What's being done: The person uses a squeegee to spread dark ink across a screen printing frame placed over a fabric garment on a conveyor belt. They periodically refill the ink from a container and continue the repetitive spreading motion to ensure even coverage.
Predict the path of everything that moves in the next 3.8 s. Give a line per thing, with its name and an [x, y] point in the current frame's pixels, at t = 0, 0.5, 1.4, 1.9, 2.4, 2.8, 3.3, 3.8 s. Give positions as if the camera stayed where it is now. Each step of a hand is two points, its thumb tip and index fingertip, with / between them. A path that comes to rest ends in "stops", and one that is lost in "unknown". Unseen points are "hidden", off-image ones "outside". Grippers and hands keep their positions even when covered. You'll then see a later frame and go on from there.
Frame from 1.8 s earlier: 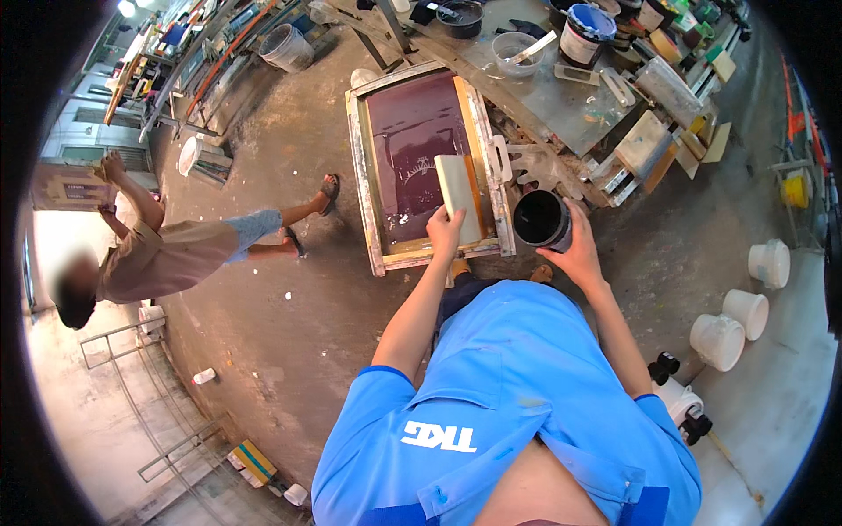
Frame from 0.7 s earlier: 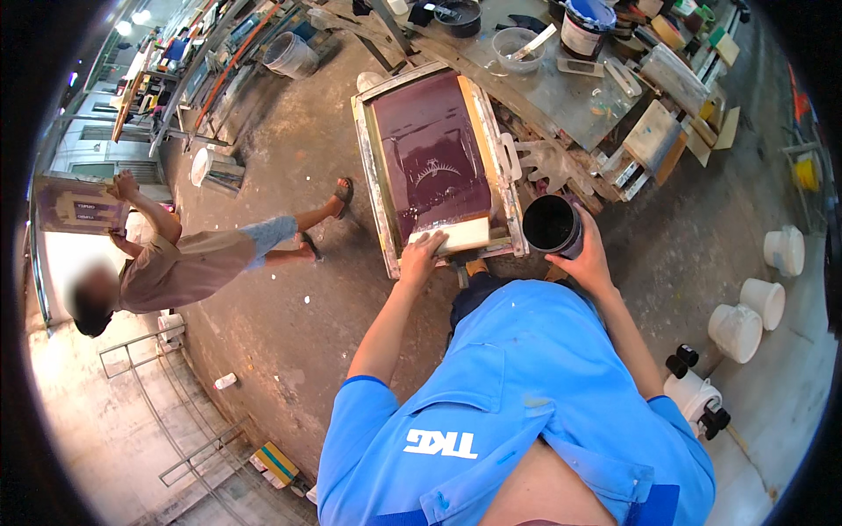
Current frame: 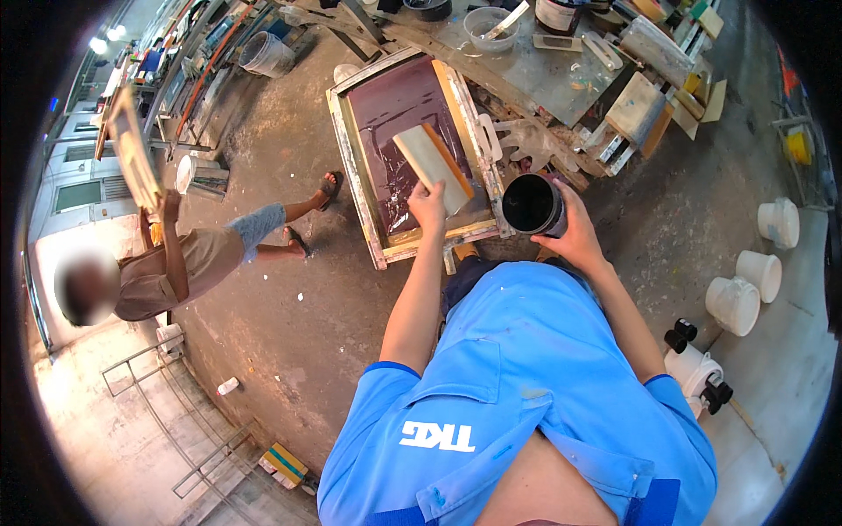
wooden squeegee with orange blade: [433, 168] [370, 203] [384, 208] [387, 209] [387, 209] [382, 209] [442, 168] [370, 195]
black ink container: [534, 206] [510, 197] [502, 200] [504, 202] [505, 201] [505, 200] [523, 188] [580, 65]
left hand: [441, 184]/[437, 179] [378, 214]/[373, 210] [391, 222]/[382, 216] [395, 223]/[387, 215] [394, 222]/[387, 216] [389, 222]/[379, 217] [452, 183]/[445, 178] [384, 214]/[373, 210]
right hand: [538, 237]/[559, 180] [521, 224]/[525, 168] [520, 219]/[501, 176] [521, 220]/[499, 178] [521, 220]/[499, 178] [520, 220]/[505, 175] [528, 216]/[552, 159] [563, 79]/[593, 59]

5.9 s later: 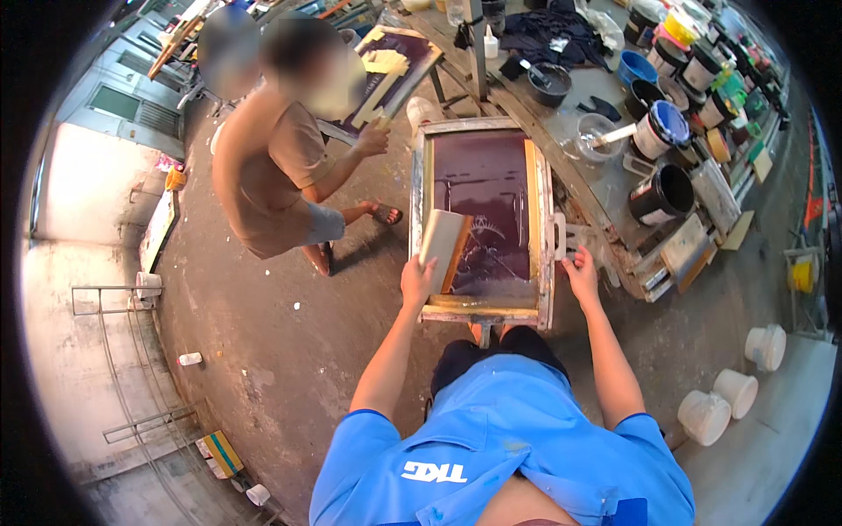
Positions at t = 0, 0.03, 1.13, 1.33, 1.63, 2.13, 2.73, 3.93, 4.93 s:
wooden squeegee with orange blade: [445, 251] [436, 249] [384, 419] [360, 458] [342, 487] [303, 473] [234, 407] [186, 201] [265, 67]
screen printing frame with purple mesh: [483, 221] [483, 221] [393, 350] [345, 393] [310, 437] [270, 419] [209, 352] [212, 166] [302, 51]
left hand: [437, 263]/[431, 258] [430, 258]/[425, 256] [371, 424]/[382, 421] [349, 468]/[360, 458] [334, 500]/[344, 489] [292, 479]/[305, 469] [227, 417]/[239, 409] [174, 202]/[186, 207] [254, 62]/[262, 70]
right hand: [563, 260]/[580, 245] [560, 255]/[576, 240] [442, 311]/[442, 302] [368, 352]/[364, 340] [304, 403]/[305, 396] [262, 384]/[270, 388] [202, 314]/[214, 319] [213, 156]/[217, 160] [299, 53]/[305, 56]

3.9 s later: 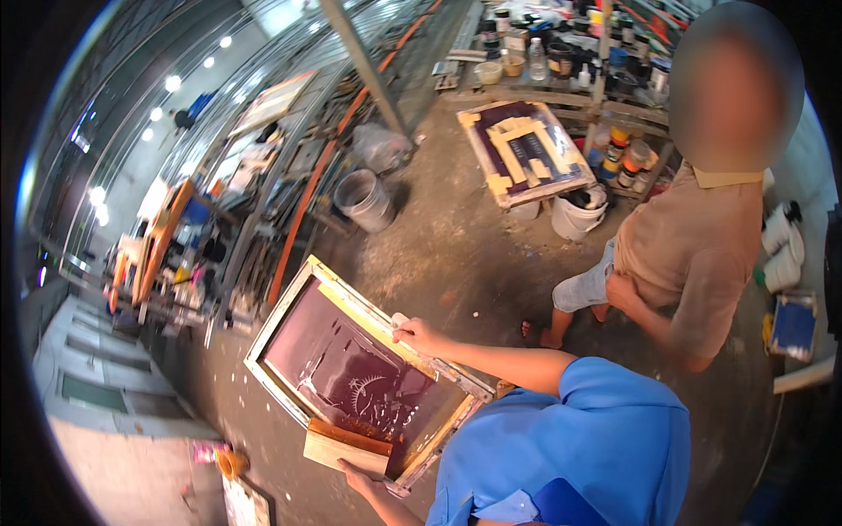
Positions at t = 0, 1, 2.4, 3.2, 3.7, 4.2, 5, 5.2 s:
wooden squeegee with orange blade: [349, 448] [317, 226] [370, 99] [394, 72] [396, 56] [396, 50] [411, 29] [414, 26]
screen printing frame with purple mesh: [362, 371] [363, 176] [405, 76] [425, 55] [423, 43] [417, 37] [430, 20] [433, 17]
left hand: [336, 460]/[349, 458] [302, 223]/[311, 236] [363, 93]/[367, 105] [389, 66]/[391, 78] [392, 51]/[392, 61] [391, 47]/[394, 54] [407, 25]/[408, 33] [410, 22]/[411, 30]
right hand: [391, 335]/[395, 341] [395, 165]/[399, 168] [438, 81]/[439, 83] [448, 55]/[449, 57] [447, 44]/[447, 46] [441, 34]/[441, 35] [450, 20]/[450, 21] [451, 17]/[451, 18]

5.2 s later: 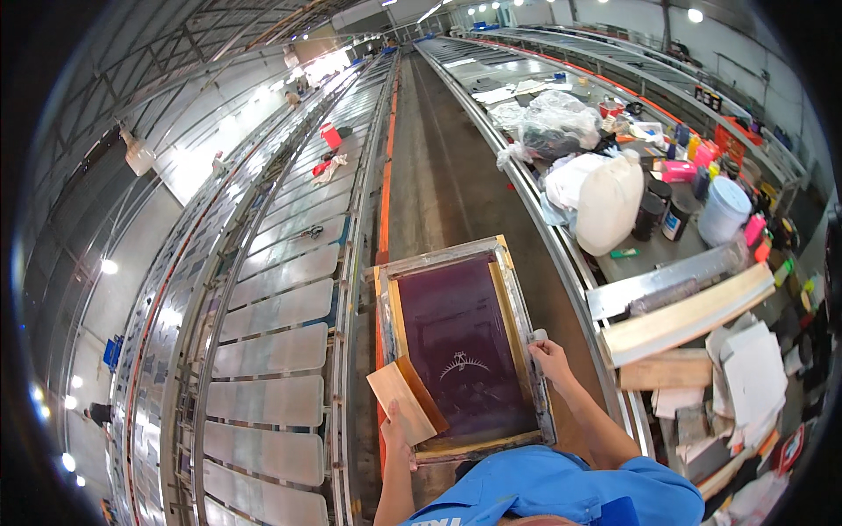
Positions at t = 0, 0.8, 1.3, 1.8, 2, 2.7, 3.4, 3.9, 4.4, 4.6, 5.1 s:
wooden squeegee with orange blade: [407, 401] [393, 253] [396, 208] [395, 168] [398, 158] [403, 133] [400, 111] [398, 104] [393, 95] [396, 93] [399, 87]
screen printing frame with purple mesh: [460, 350] [432, 207] [426, 165] [420, 134] [422, 128] [420, 108] [418, 93] [412, 86] [407, 79] [410, 78] [412, 74]
left hand: [392, 402]/[399, 408] [382, 248]/[389, 262] [386, 205]/[390, 215] [388, 164]/[393, 174] [390, 154]/[395, 163] [397, 130]/[401, 137] [395, 108]/[397, 115] [394, 102]/[397, 108] [390, 93]/[393, 98] [392, 90]/[395, 95] [396, 85]/[398, 90]
right hand: [530, 348]/[529, 350] [480, 217]/[480, 219] [462, 169]/[463, 172] [451, 136]/[452, 139] [452, 132]/[452, 134] [444, 110]/[445, 112] [437, 98]/[438, 99] [429, 87]/[430, 88] [421, 80]/[422, 81] stops

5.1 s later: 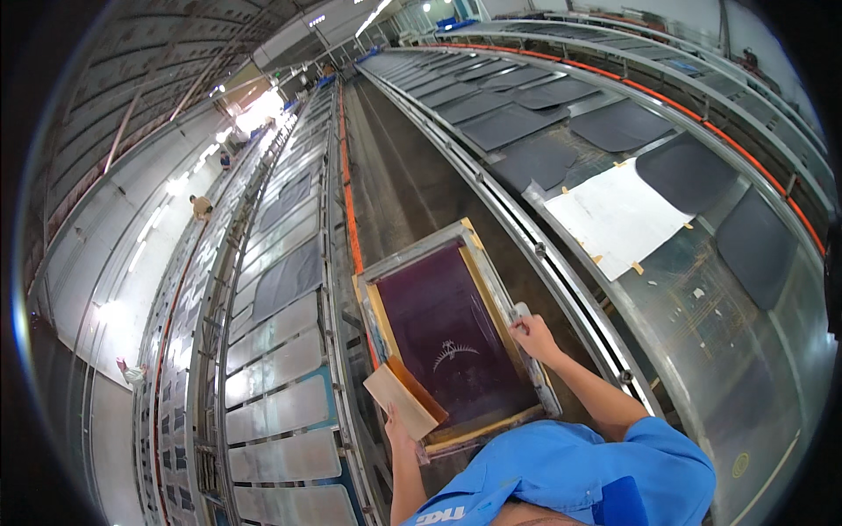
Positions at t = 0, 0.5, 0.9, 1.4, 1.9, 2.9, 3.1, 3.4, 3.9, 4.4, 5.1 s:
wooden squeegee with orange blade: [405, 397] [379, 304] [404, 223] [484, 140] [511, 158] [536, 176] [524, 175] [503, 149] [525, 174] [517, 161] [525, 165]
screen printing frame with purple mesh: [450, 341] [420, 250] [458, 185] [534, 143] [549, 169] [543, 163] stops
left hand: [390, 403]/[401, 403] [367, 304]/[380, 312] [393, 219]/[402, 229] [474, 134]/[482, 143] [504, 148]/[509, 164] [531, 180]/[531, 177] [517, 179]/[517, 176] [498, 157]/[498, 153] [517, 176]/[517, 173] [508, 167]/[507, 162] [519, 170]/[516, 167]
right hand: [511, 334]/[513, 331] [463, 233]/[466, 232] [493, 178]/[510, 168] [572, 157]/[581, 158] [587, 189]/[592, 192] [575, 181]/[583, 182] stops

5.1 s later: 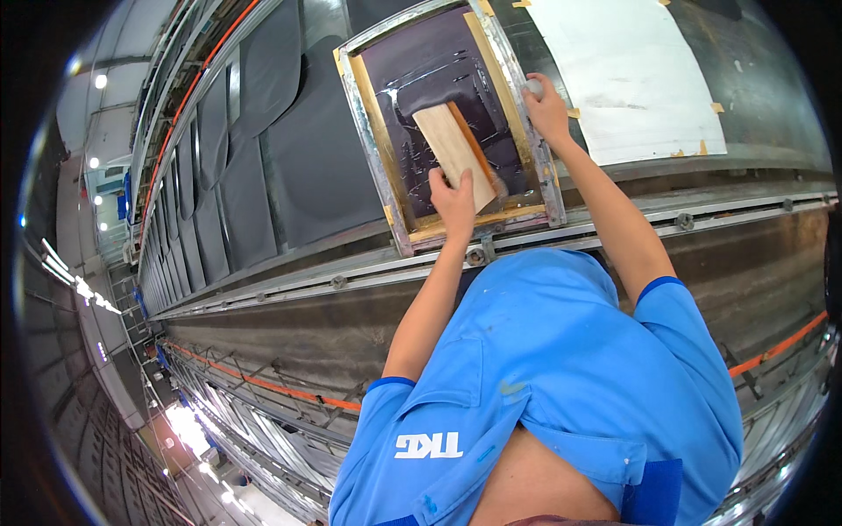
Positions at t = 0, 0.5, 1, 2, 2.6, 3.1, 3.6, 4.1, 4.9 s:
wooden squeegee with orange blade: [458, 155] [408, 181] [389, 152] [458, 167] [458, 199] [406, 131] [417, 186] [482, 154] [411, 173]
left hand: [467, 171]/[451, 174] [418, 197]/[402, 198] [408, 175]/[391, 167] [423, 173]/[446, 150] [431, 232]/[434, 205] [396, 167]/[394, 145] [419, 221]/[408, 199] [489, 173]/[481, 163] [420, 213]/[413, 203]

